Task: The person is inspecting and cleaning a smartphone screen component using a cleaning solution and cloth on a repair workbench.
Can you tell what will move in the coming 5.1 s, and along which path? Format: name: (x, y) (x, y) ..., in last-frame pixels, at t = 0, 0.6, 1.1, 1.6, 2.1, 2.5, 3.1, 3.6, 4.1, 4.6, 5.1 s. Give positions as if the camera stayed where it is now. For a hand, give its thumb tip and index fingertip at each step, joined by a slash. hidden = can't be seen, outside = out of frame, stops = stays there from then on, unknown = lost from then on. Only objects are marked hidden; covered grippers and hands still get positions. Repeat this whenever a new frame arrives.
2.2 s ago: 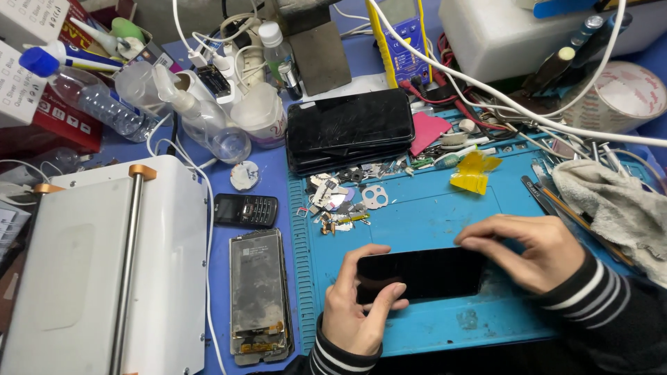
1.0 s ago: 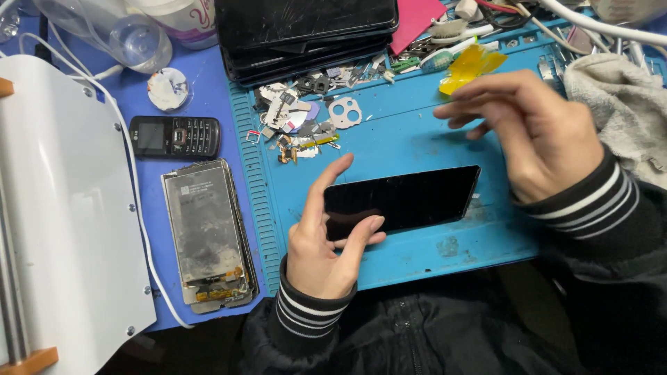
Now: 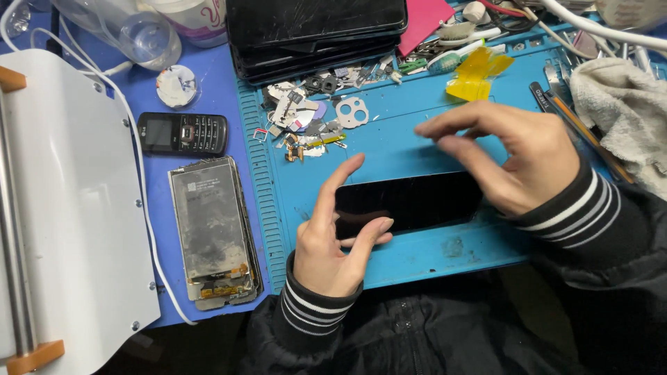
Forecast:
left hand: (388, 224)/(357, 157) (387, 228)/(362, 161) (384, 227)/(362, 166) (385, 228)/(361, 167) (385, 229)/(363, 170) (385, 228)/(364, 171) (385, 229)/(366, 173) (382, 228)/(362, 173) (380, 230)/(362, 169) (384, 229)/(367, 171) (384, 225)/(368, 204)
right hand: (453, 145)/(438, 133) (425, 179)/(421, 174) (420, 177)/(416, 172) (423, 178)/(421, 171) (424, 179)/(421, 174) (428, 180)/(424, 171) (414, 184)/(411, 176) (424, 185)/(418, 174) (424, 187)/(420, 171) (453, 184)/(447, 182) (433, 190)/(425, 183)

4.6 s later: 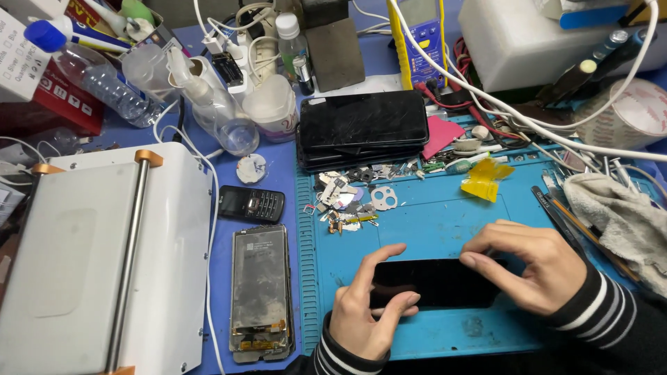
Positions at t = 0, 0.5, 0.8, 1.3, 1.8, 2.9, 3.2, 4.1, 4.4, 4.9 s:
left hand: (412, 296)/(399, 245) (412, 294)/(399, 274) (415, 294)/(402, 278) (414, 293)/(400, 278) (415, 295)/(399, 280) (412, 293)/(400, 266) (412, 293)/(401, 256) (415, 289)/(375, 227) (416, 291)/(390, 236) (414, 292)/(389, 241)
right hand: (470, 261)/(465, 260) (453, 264)/(446, 258) (480, 269)/(476, 263) (470, 267)/(465, 260) (467, 267)/(463, 258) (465, 259)/(462, 254) (465, 254)/(462, 246) (520, 265)/(519, 237) (500, 246)/(493, 243) (534, 233)/(526, 219)

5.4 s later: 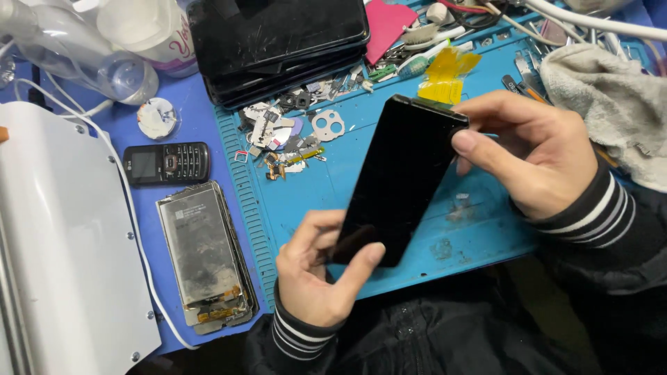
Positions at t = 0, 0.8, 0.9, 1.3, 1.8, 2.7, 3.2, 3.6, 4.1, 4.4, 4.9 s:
black smartphone screen: (399, 181) (389, 247) (387, 245) (385, 244) (389, 247) (390, 245) (389, 246) (385, 242) (360, 231) (355, 227) (321, 223)
left hand: (375, 253)/(349, 216) (362, 235)/(364, 222) (358, 234)/(361, 227) (360, 234)/(363, 226) (366, 236)/(367, 223) (365, 235)/(365, 219) (366, 237)/(365, 230) (359, 237)/(356, 231) (319, 224)/(319, 221) (361, 247)/(349, 237) (320, 232)/(315, 236)
right hand: (459, 152)/(445, 128) (386, 168)/(378, 178) (405, 148)/(387, 155) (410, 155)/(404, 151) (392, 187)/(387, 188) (390, 187)/(385, 188) (395, 186)/(390, 192) (385, 190)/(380, 193) (388, 207)/(384, 210) (385, 201)/(379, 202) (394, 180)/(387, 183)

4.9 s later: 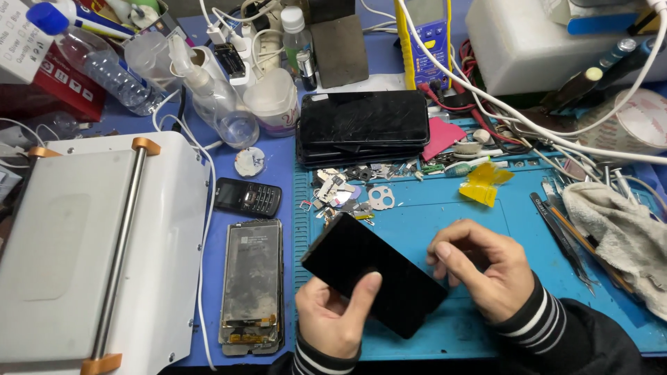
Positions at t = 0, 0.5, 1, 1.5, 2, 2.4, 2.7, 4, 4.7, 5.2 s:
black smartphone screen: (374, 274) (381, 286) (406, 299) (362, 273) (395, 290) (410, 301) (392, 285) (382, 274) (403, 289) (395, 285)
left hand: (373, 281)/(366, 284) (377, 286)/(376, 278) (407, 308)/(407, 289) (360, 276)/(357, 265) (394, 294)/(391, 283) (409, 307)/(406, 294) (391, 289)/(387, 277) (385, 284)/(377, 268) (404, 305)/(398, 280) (398, 294)/(391, 276)
right hand: (439, 253)/(432, 254) (418, 280)/(419, 286) (425, 271)/(431, 280) (439, 265)/(431, 275) (424, 265)/(446, 278) (438, 251)/(433, 257) (452, 236)/(450, 219) (410, 287)/(432, 294) (422, 276)/(424, 215) (451, 235)/(461, 210)

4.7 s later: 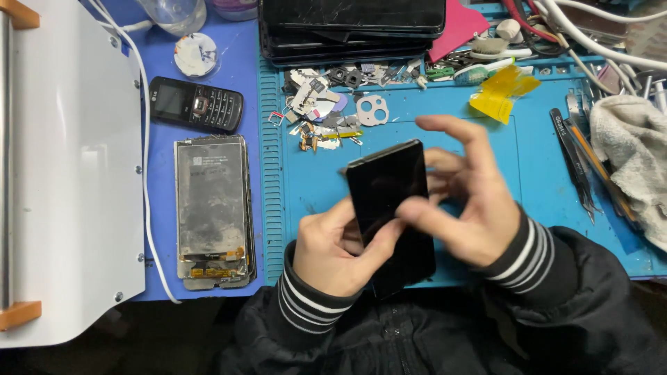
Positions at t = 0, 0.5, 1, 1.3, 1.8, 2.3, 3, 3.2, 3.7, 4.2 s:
black smartphone screen: (392, 219) (382, 212) (372, 211) (372, 210) (378, 213) (390, 225) (398, 207) (401, 205) (424, 198) (413, 187)
left hand: (391, 236)/(386, 207) (385, 224)/(378, 202) (375, 222)/(370, 201) (376, 221)/(372, 197) (377, 219)/(373, 196) (388, 230)/(386, 224) (391, 228)/(378, 233) (390, 227)/(367, 235) (393, 231)/(381, 206) (395, 238)/(391, 228)
right hand: (418, 204)/(430, 124) (462, 153)/(482, 119) (477, 143)/(479, 118) (428, 176)/(435, 144) (453, 162)/(459, 140) (432, 195)/(429, 165) (441, 187)/(452, 157) (449, 188)/(462, 158) (481, 172)/(500, 129) (493, 171)/(516, 126)

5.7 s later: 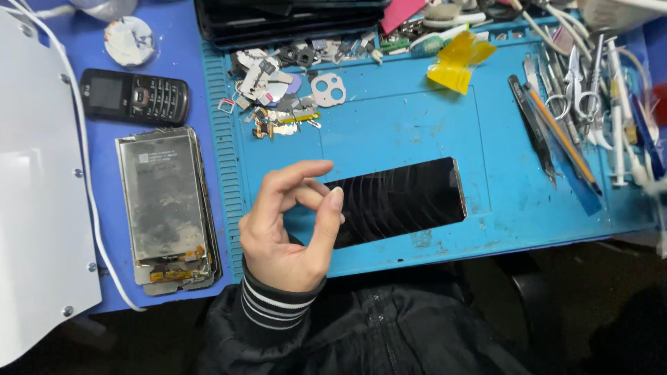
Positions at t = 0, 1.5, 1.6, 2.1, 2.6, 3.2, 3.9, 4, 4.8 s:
stained white cleaning cloth: hidden (310, 295) (299, 302) (104, 368) (38, 370) (55, 344) (223, 352) (219, 347) (238, 325)
left hand: (340, 199)/(328, 169) (319, 327)/(292, 322) (298, 310)/(276, 307) (53, 343)/(117, 318) outside (27, 359)/(107, 308) (191, 347)/(211, 319) (185, 340)/(207, 315) (219, 313)/(233, 292)

